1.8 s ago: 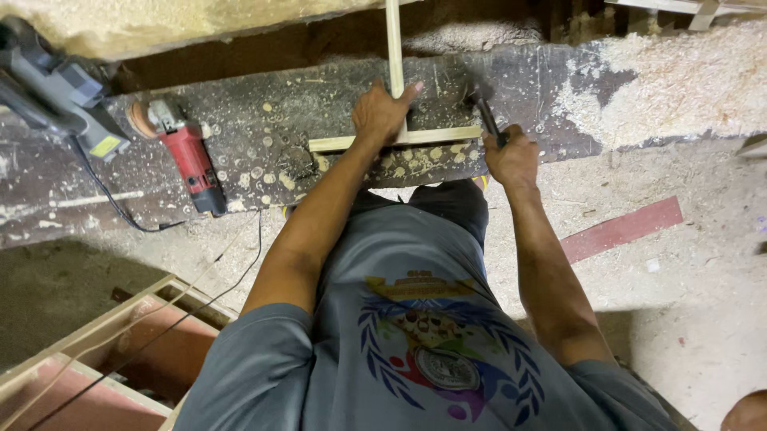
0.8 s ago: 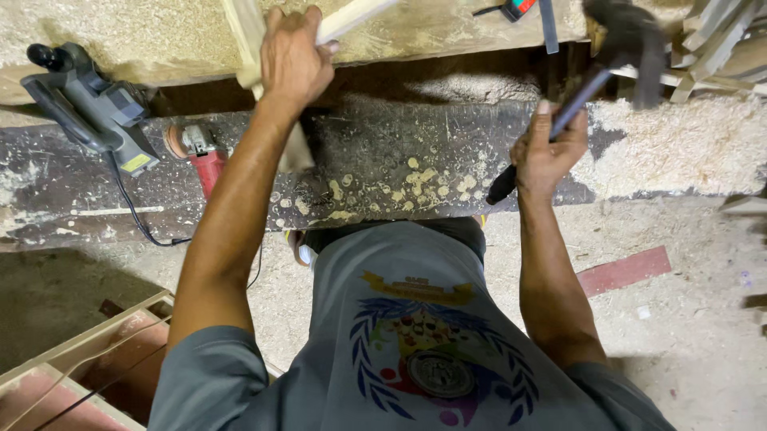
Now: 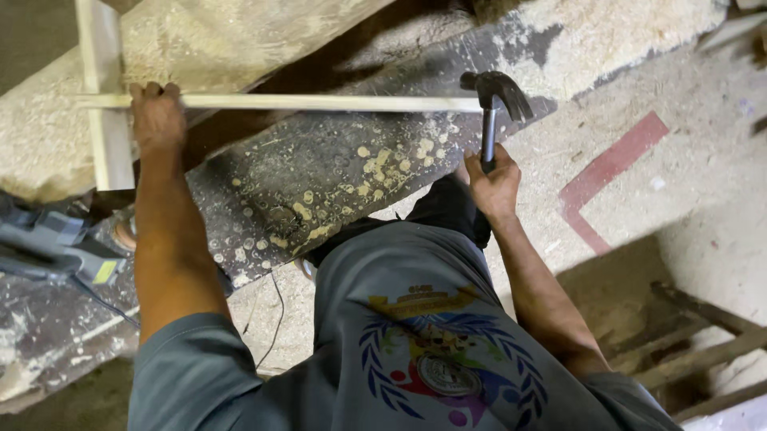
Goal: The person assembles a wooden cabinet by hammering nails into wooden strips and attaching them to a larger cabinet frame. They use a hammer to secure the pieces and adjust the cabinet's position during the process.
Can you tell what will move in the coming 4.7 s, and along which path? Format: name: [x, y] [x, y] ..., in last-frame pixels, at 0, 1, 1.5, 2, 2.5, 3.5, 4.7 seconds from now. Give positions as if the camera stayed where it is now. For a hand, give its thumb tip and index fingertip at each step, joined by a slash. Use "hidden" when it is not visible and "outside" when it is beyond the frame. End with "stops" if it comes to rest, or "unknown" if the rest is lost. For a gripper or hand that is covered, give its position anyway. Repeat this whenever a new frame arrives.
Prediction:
claw hammer: [489, 126] [461, 183] [465, 187] [461, 190] [460, 194] [482, 197] [468, 185]
T-shaped wooden strip assembly: [282, 103] [267, 140] [272, 139] stops
left hand: [176, 97]/[175, 93] [418, 152]/[425, 148] [435, 145]/[444, 141] [431, 145]/[439, 143] [423, 147]/[439, 147] [424, 150]/[439, 153] [441, 156]/[441, 152]
right hand: [470, 152]/[479, 163] [454, 194]/[461, 207] [458, 199]/[470, 190] [455, 203]/[460, 200] [454, 209]/[448, 221] [482, 219]/[479, 211] [470, 207]/[474, 197]

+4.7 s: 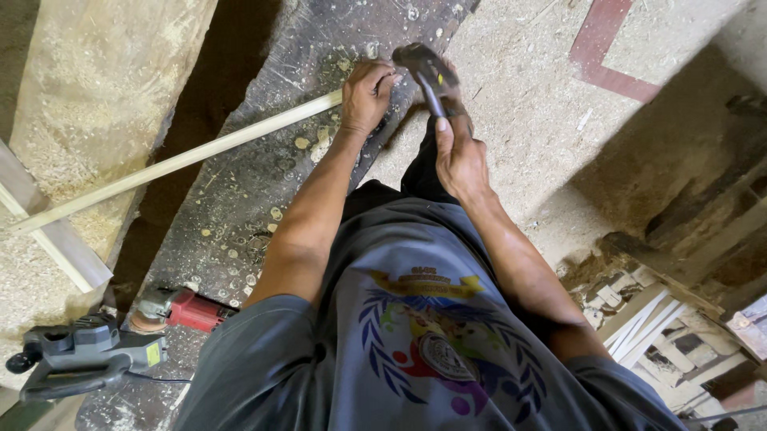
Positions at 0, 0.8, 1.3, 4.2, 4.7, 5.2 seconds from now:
claw hammer: [433, 96] [442, 103] [432, 104] [170, 387] [340, 403] outside
T-shaped wooden strip assembly: [201, 152] [205, 155] [200, 155] outside outside outside
left hand: [395, 74]/[392, 68] [393, 74]/[393, 73] [394, 75]/[393, 76] outside outside outside
right hand: [445, 122]/[449, 107] [455, 133]/[458, 130] [448, 131]/[452, 120] [310, 362]/[253, 361] [390, 403]/[355, 413] outside

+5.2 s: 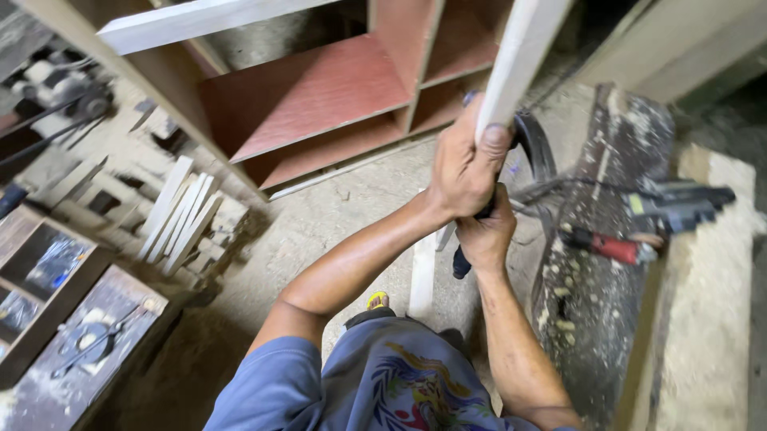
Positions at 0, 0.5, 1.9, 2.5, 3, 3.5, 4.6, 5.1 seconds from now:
claw hammer: [494, 186] [468, 125] [405, 101] outside outside outside outside outside
T-shaped wooden strip assembly: [497, 114] [456, 41] [241, 70] [250, 29] outside outside outside outside
left hand: [503, 129]/[507, 129] [479, 40]/[474, 25] [130, 15]/[160, 19] [225, 18]/[167, 8] outside outside outside [333, 27]/[320, 41]
right hand: [458, 197]/[476, 192] [430, 154]/[446, 145] [390, 121]/[391, 114] [343, 34]/[355, 15] outside outside outside outside

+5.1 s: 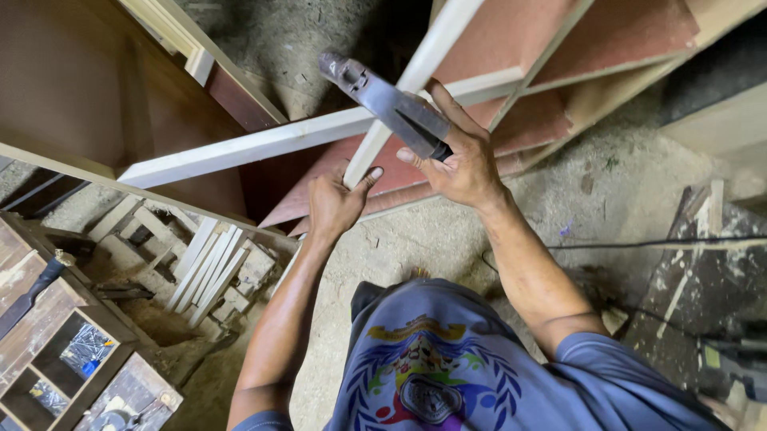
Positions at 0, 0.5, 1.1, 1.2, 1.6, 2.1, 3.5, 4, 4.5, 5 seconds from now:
claw hammer: [407, 126] [436, 223] [473, 338] [467, 353] outside outside outside outside outside outside
T-shaped wooden strip assembly: [410, 81] [394, 162] [413, 302] [405, 339] outside outside outside outside outside outside
left hand: [378, 172]/[361, 180] [358, 247]/[343, 249] [371, 342]/[358, 336] [370, 364]/[358, 357] outside outside outside outside outside outside
right hand: [401, 155]/[410, 110] [412, 242]/[428, 241] [456, 350]/[465, 360] [454, 364]/[463, 373] outside outside outside outside outside outside

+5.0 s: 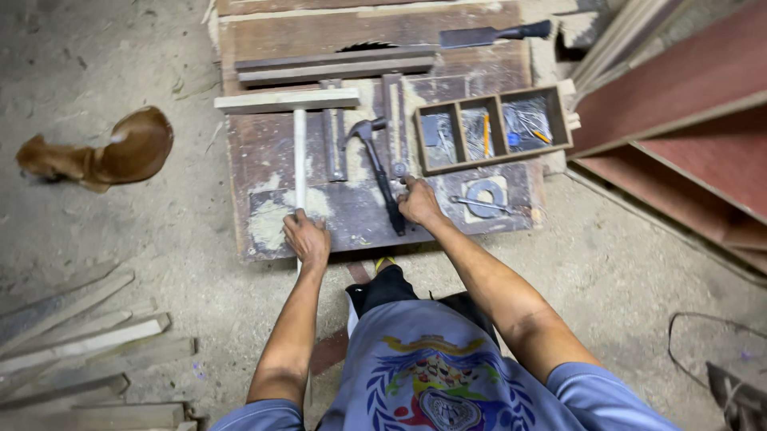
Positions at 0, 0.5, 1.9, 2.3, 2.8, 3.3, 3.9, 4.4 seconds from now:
T-shaped wooden strip assembly: [301, 186] [330, 233] hidden hidden hidden hidden hidden hidden
left hand: [324, 219]/[305, 211] [527, 265]/[526, 253] outside outside outside outside outside outside
right hand: [400, 194]/[404, 177] [549, 278]/[552, 268] outside outside outside outside outside outside

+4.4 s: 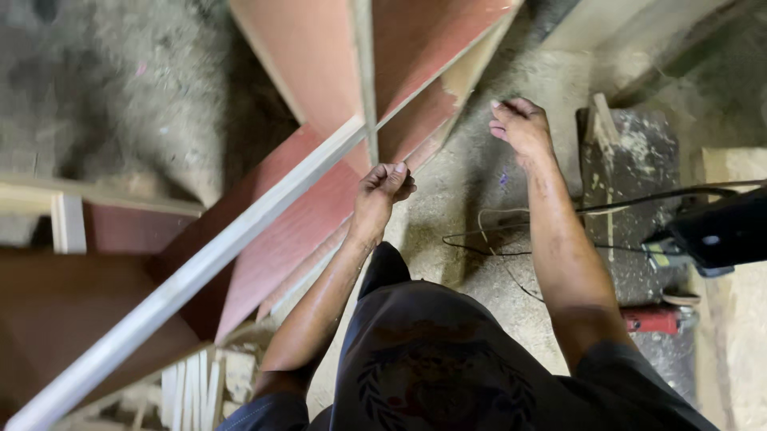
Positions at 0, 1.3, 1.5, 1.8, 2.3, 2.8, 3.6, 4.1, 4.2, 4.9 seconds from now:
small slatted wooden stool: hidden hidden hidden [317, 37] [317, 37] [317, 37] [290, 68] [127, 20] [90, 22] outside
left hand: [398, 165]/[405, 176] outside outside outside outside outside [333, 53]/[349, 53] [236, 39]/[250, 44] [210, 43]/[225, 52] [24, 109]/[41, 117]
right hand: [495, 103]/[496, 105] outside outside outside outside outside [273, 53]/[284, 61] [125, 21]/[130, 25] [93, 21]/[98, 29] outside

